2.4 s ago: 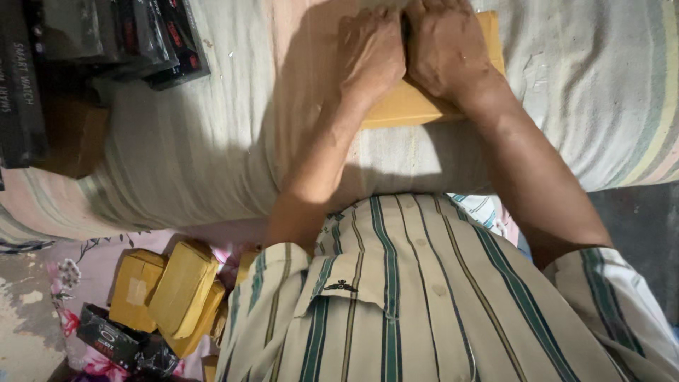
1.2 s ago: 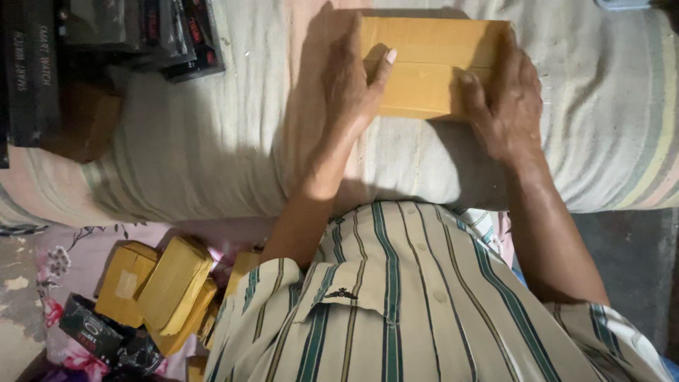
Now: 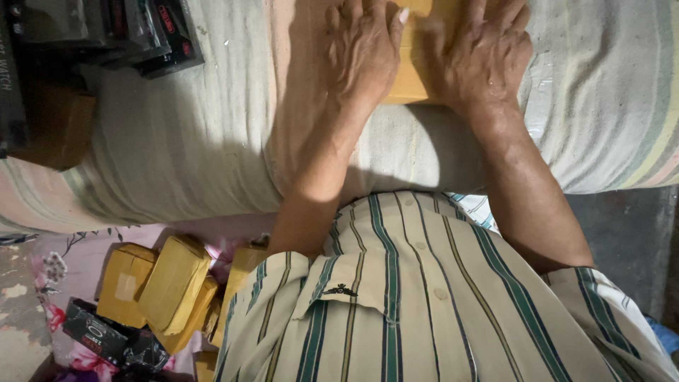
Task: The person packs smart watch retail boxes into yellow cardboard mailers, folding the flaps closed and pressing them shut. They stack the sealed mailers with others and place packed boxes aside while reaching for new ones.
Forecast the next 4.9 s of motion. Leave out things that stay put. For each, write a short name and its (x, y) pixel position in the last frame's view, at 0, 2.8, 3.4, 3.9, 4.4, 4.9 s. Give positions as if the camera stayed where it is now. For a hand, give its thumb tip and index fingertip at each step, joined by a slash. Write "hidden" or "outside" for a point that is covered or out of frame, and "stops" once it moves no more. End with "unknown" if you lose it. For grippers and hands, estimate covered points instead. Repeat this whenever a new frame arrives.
black ULTRA smart watch box: hidden hidden (382, 68) (369, 67) (410, 158) (413, 180)
creased yellow cardboard mailer: hidden outside outside outside (402, 19) (407, 40)
right hand: (451, 32)/outside (408, 126)/(400, 120) outside outside (426, 66)/outside outside

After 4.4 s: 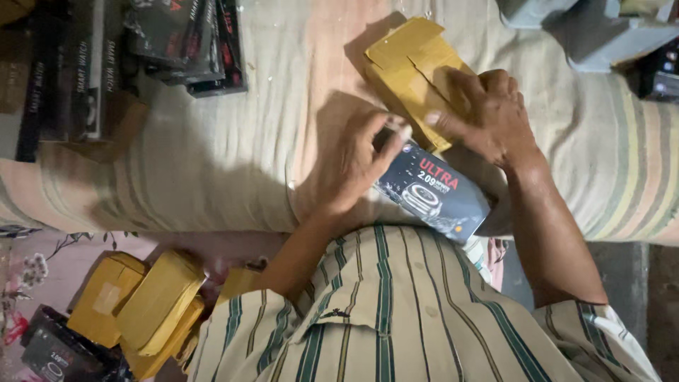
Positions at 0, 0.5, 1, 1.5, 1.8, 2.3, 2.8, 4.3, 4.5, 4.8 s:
black ULTRA smart watch box: (430, 186) (431, 204) (431, 204) (431, 204) (431, 204) (431, 204) (418, 203) (497, 101) (469, 96) (433, 90)
creased yellow cardboard mailer: (424, 83) (425, 99) (438, 101) (424, 93) (418, 104) (449, 115) (428, 112) (413, 111) (418, 112) (421, 129)
left hand: (408, 128)/(397, 112) (368, 34)/(358, 21) (421, 132)/(415, 87) (437, 143)/(441, 121) (426, 138)/(405, 125) (422, 146)/(383, 65) (415, 143)/(374, 61) (409, 136)/(374, 54) (411, 139)/(378, 59) (412, 138)/(374, 54)
right hand: (437, 122)/(460, 74) (493, 78)/(495, 79) (485, 43)/(491, 42) (466, 102)/(478, 74) (424, 119)/(458, 68) (523, 123)/(527, 96) (447, 226)/(448, 196) (549, 99)/(560, 83) unknown

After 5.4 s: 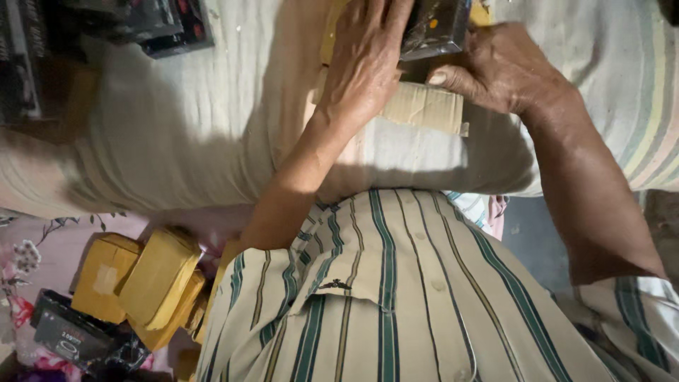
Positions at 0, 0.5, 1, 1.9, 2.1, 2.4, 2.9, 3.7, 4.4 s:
black ULTRA smart watch box: (426, 23) (418, 47) (442, 49) (408, 51) (398, 52) (402, 32) hidden hidden hidden
creased yellow cardboard mailer: (414, 66) (424, 76) (423, 59) (429, 56) (409, 57) (403, 57) (412, 48) (428, 65) (427, 70)
left hand: (390, 53)/outside (411, 102)/(411, 13) (449, 100)/(466, 41) unknown
right hand: (438, 76)/(453, 29) (503, 64)/(519, 31) (533, 44)/(533, 23) (461, 112)/(446, 77) (433, 145)/(438, 89) (454, 70)/(490, 37) (482, 20)/(488, 15) (433, 123)/(482, 78) (434, 125)/(467, 84)

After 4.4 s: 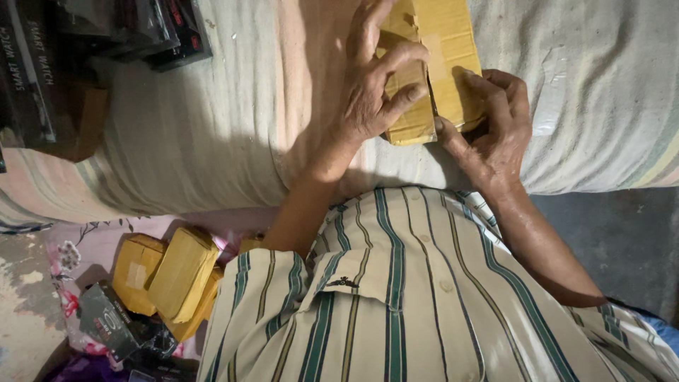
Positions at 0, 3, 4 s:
creased yellow cardboard mailer: (426, 66) (433, 80) (426, 71)
right hand: (435, 124)/(471, 77) (492, 26)/(504, 22) (438, 99)/(456, 54)

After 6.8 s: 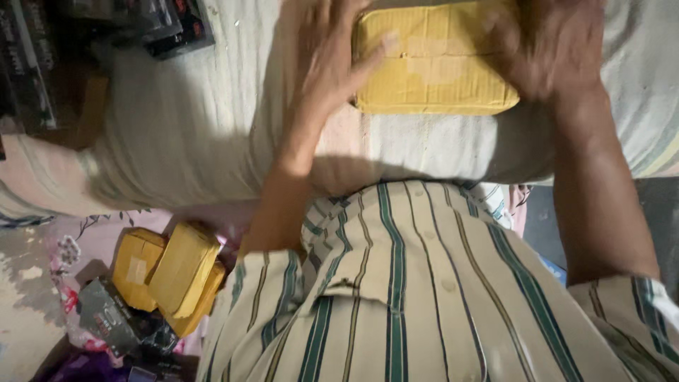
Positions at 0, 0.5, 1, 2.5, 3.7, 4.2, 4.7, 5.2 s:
creased yellow cardboard mailer: (437, 58) (438, 55) (437, 51) (432, 32) (439, 15) (441, 23) stops
left hand: (395, 49)/outside (380, 120)/(367, 46) (388, 86)/(369, 31) (380, 52)/outside outside outside outside (396, 87)/(403, 7)
right hand: (478, 51)/outside (473, 114)/(500, 38) (455, 88)/(486, 24) (436, 23)/outside unknown

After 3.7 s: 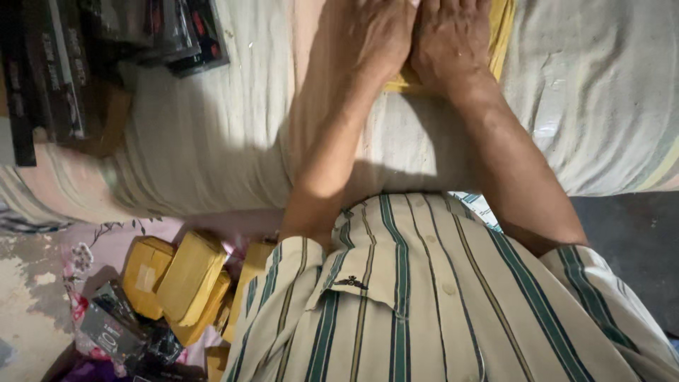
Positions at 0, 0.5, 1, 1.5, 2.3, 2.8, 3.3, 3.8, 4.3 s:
creased yellow cardboard mailer: (437, 40) (439, 47) (436, 53) (435, 49) (426, 44) (427, 79) (418, 79) (426, 79) (423, 81)
left hand: outside (411, 2)/outside (404, 10)/outside (397, 105)/(403, 34) (396, 3)/outside (400, 47)/(386, 30) (374, 62)/(371, 23) (404, 54)/(401, 38) (406, 55)/(402, 36)

